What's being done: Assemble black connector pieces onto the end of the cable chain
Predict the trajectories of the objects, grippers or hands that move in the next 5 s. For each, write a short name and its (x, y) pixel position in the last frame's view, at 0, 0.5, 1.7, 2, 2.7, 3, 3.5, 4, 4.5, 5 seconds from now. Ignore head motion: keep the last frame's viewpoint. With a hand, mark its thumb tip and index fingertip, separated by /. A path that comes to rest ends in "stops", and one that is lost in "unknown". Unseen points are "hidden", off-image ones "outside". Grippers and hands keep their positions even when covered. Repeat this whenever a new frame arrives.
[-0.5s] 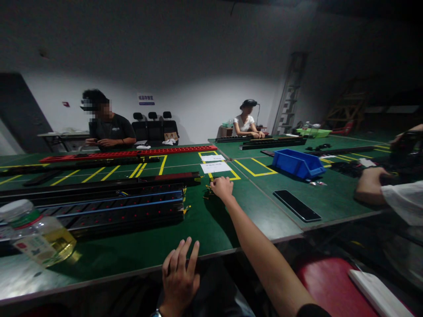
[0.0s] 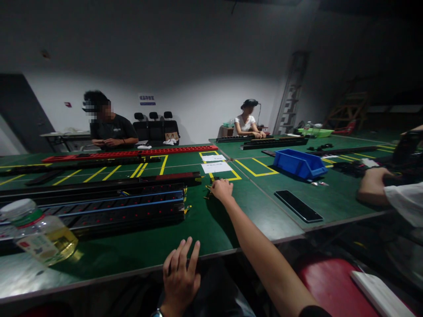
small black connector with yellow wire: (213, 184) (216, 176) (197, 191) stops
right hand: (213, 187)/(214, 187) (213, 176)/(212, 177) (191, 185)/(195, 189) (191, 186)/(194, 189) stops

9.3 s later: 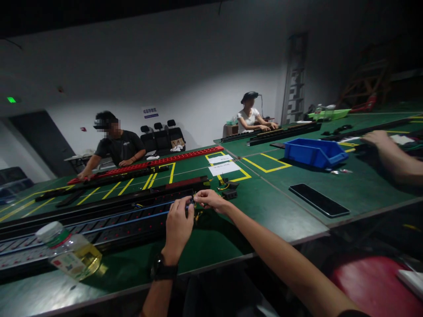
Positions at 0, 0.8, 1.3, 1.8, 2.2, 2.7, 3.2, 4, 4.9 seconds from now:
small black connector with yellow wire: (192, 201) (192, 205) (195, 211) (194, 212) (194, 210) (192, 210) (194, 209) (195, 214) (197, 214)
left hand: (190, 205)/(192, 200) (191, 203)/(193, 204) (187, 207)/(192, 207) (186, 208)/(188, 214) stops

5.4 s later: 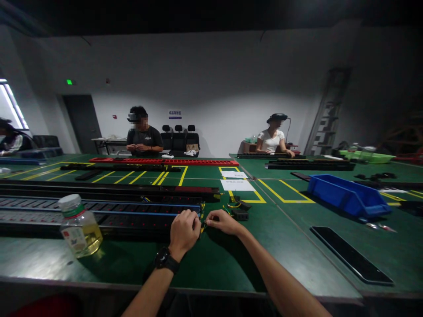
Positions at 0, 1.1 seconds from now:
left hand: (195, 217)/(197, 223) (204, 229)/(202, 228)

